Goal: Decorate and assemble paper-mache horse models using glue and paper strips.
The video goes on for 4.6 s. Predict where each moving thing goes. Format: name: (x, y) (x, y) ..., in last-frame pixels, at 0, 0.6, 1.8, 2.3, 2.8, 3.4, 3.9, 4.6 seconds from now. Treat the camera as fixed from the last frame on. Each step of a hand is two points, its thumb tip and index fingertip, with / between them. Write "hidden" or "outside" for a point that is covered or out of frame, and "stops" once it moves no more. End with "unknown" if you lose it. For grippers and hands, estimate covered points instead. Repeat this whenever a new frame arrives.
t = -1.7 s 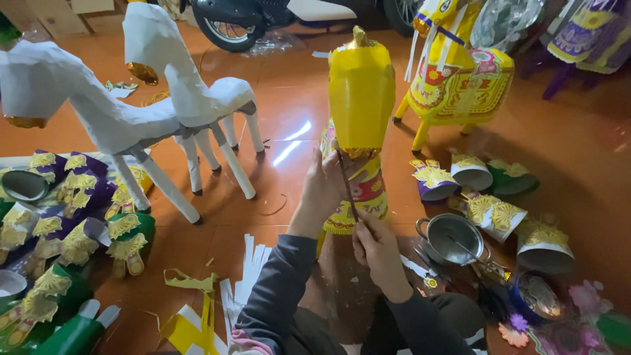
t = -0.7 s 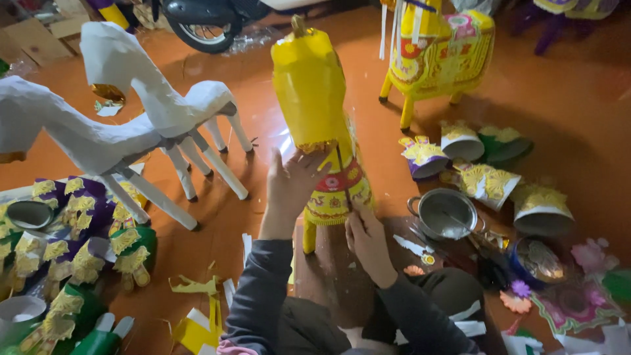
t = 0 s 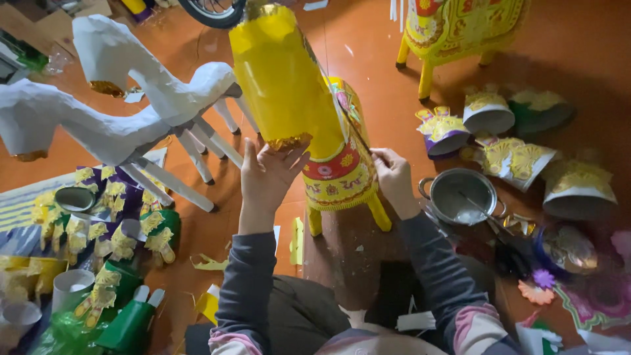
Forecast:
yellow paper-mache horse with plain head: (317, 138) (314, 130) (361, 135) (360, 136) (352, 125) (340, 127) (338, 129) (345, 201)
long thin glue brush: (355, 128) (467, 199) hidden hidden hidden (338, 82) (342, 43) (468, 211)
left hand: (244, 139)/(283, 127) (275, 161)/(301, 158) (323, 229)/(318, 220) (321, 228)/(316, 222) (320, 223)/(309, 206) (310, 225)/(311, 211) (308, 226)/(309, 216) (230, 265)/(228, 261)
right hand: (373, 156)/(367, 152) (472, 210)/(473, 214) unknown

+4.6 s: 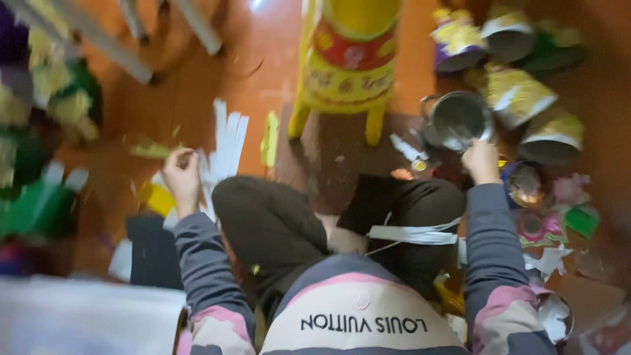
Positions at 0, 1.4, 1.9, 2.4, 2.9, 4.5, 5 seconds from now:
purple zigzag-edged paper strip: hidden (106, 237) (114, 233) (91, 225) (119, 231) (334, 147) outside
left hand: (197, 156)/(194, 151) (113, 241)/(105, 241) (114, 238)/(110, 242) (97, 231)/(99, 237) (152, 258)/(146, 232) (204, 178)/(200, 173) outside
right hand: (471, 151)/(467, 144) (277, 251)/(275, 254) (278, 248)/(276, 251) (276, 247)/(273, 248) (259, 234)/(249, 235) unknown

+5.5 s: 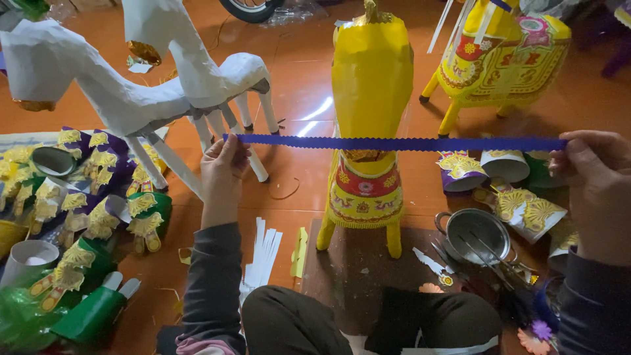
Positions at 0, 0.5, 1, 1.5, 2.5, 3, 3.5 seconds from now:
purple zigzag-edged paper strip: (392, 144) (370, 151) (358, 153) (361, 154) (380, 144) (370, 145) (369, 147)
left hand: (233, 137)/(234, 143) (298, 119)/(299, 121) (342, 115)/(342, 108) (348, 110)/(349, 107) (354, 110)/(349, 110) (331, 129)/(336, 112) (338, 131)/(351, 118)
right hand: (572, 138)/(567, 139) (456, 124)/(455, 121) (400, 112)/(406, 101) (395, 112)/(401, 109) (383, 138)/(380, 134) (411, 134)/(407, 113) (396, 138)/(392, 118)

